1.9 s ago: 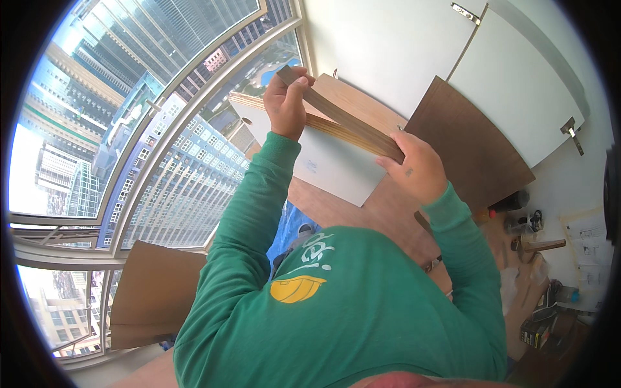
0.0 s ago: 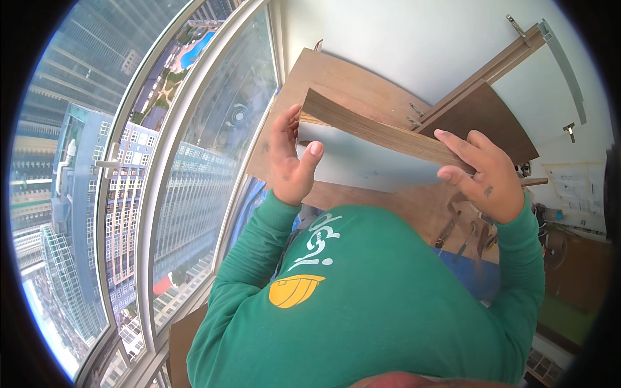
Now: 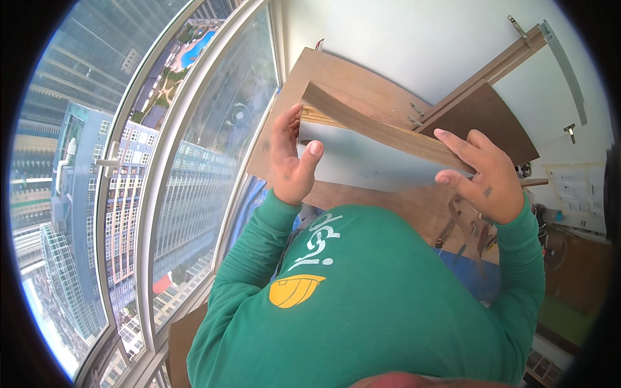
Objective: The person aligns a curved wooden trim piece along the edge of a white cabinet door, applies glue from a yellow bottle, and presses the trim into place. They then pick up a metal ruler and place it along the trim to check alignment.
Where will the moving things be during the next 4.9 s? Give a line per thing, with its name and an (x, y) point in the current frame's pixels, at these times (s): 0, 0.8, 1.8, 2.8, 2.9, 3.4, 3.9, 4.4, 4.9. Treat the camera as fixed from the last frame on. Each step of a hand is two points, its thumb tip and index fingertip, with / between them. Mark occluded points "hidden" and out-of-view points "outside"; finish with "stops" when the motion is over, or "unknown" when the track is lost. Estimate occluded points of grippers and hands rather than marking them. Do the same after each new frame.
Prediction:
wood-grain edge trim strip: (393, 137) (388, 132) (386, 123) stops
left hand: (319, 144)/(296, 107) (313, 137)/(296, 103) (296, 108)/(302, 104) (295, 107)/(299, 107) (295, 107)/(299, 107) (295, 107)/(299, 108) (296, 108)/(299, 108) (296, 105)/(300, 107) (291, 105)/(295, 106)
right hand: (443, 176)/(445, 134) (442, 167)/(446, 128) (437, 149)/(439, 119) (441, 144)/(438, 113) (441, 143)/(438, 113) (439, 143)/(436, 113) (437, 144)/(434, 115) (433, 144)/(431, 116) (426, 144)/(425, 120)

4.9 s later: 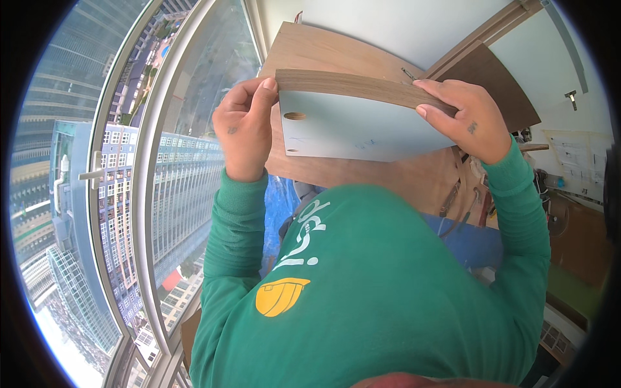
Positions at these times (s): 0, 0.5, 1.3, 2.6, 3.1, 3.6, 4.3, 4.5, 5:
left hand: (267, 81)/(272, 81) (264, 81)/(271, 81) (265, 80)/(270, 79) (268, 85)/(269, 75) (292, 90)/(282, 71) (300, 95)/(281, 62) (295, 92)/(281, 66) (295, 93)/(280, 64) (366, 92)/(377, 63)

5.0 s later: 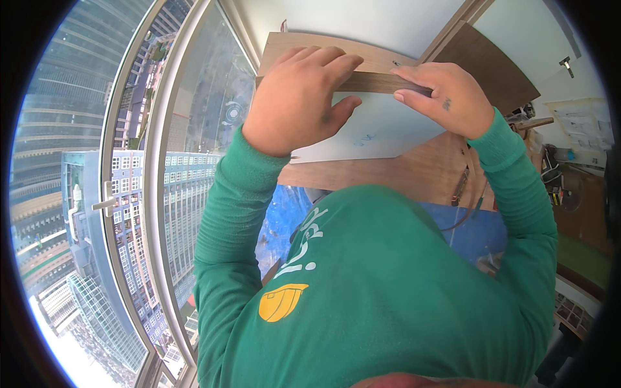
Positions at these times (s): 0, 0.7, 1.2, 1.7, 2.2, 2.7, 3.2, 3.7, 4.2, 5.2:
wood-grain edge trim strip: (364, 82) (377, 84) (379, 87) (378, 89) (379, 89) (378, 89) (371, 85) (388, 88) (390, 88) (398, 90)
white cabinet door panel: (357, 129) (373, 125) (377, 125) (377, 125) (377, 126) (379, 125) (378, 133) (390, 130) stops
left hand: (348, 95)/(353, 64) (354, 96)/(356, 75) (352, 98)/(352, 76) (352, 100)/(353, 77) (353, 100)/(354, 79) (352, 99)/(353, 78) (423, 101)/(421, 83) stops
right hand: (403, 96)/(401, 72) (469, 114)/(490, 110) (463, 100)/(487, 110) (460, 101)/(483, 112) (460, 101)/(484, 113) (460, 103)/(482, 113) (458, 102)/(480, 110) (476, 109)/(491, 110) (476, 107)/(486, 112) (475, 108)/(479, 111)

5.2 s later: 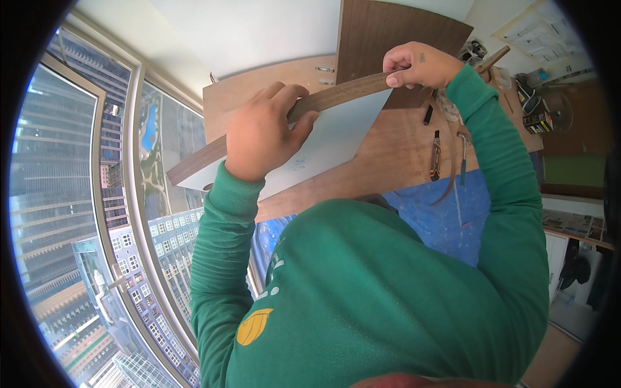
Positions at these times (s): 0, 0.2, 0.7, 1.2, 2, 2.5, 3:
wood-grain edge trim strip: (291, 110) (287, 110) (270, 126) (290, 126) (267, 144) (258, 154) (256, 157)
white cabinet door panel: (303, 149) (301, 153) (309, 158) (300, 159) (276, 170) (266, 177) (263, 180)
left hand: (312, 114)/(303, 98) (338, 108)/(322, 94) (366, 99)/(341, 92) (269, 132)/(243, 150) (215, 166)/(207, 177) (187, 182)/(193, 182) (191, 188)/(190, 191)
right hand: (387, 83)/(397, 82) (389, 84)/(393, 84) (361, 72)/(363, 73) (353, 69)/(358, 59) (311, 93)/(324, 85) (313, 96)/(326, 89) (312, 94)/(325, 91)

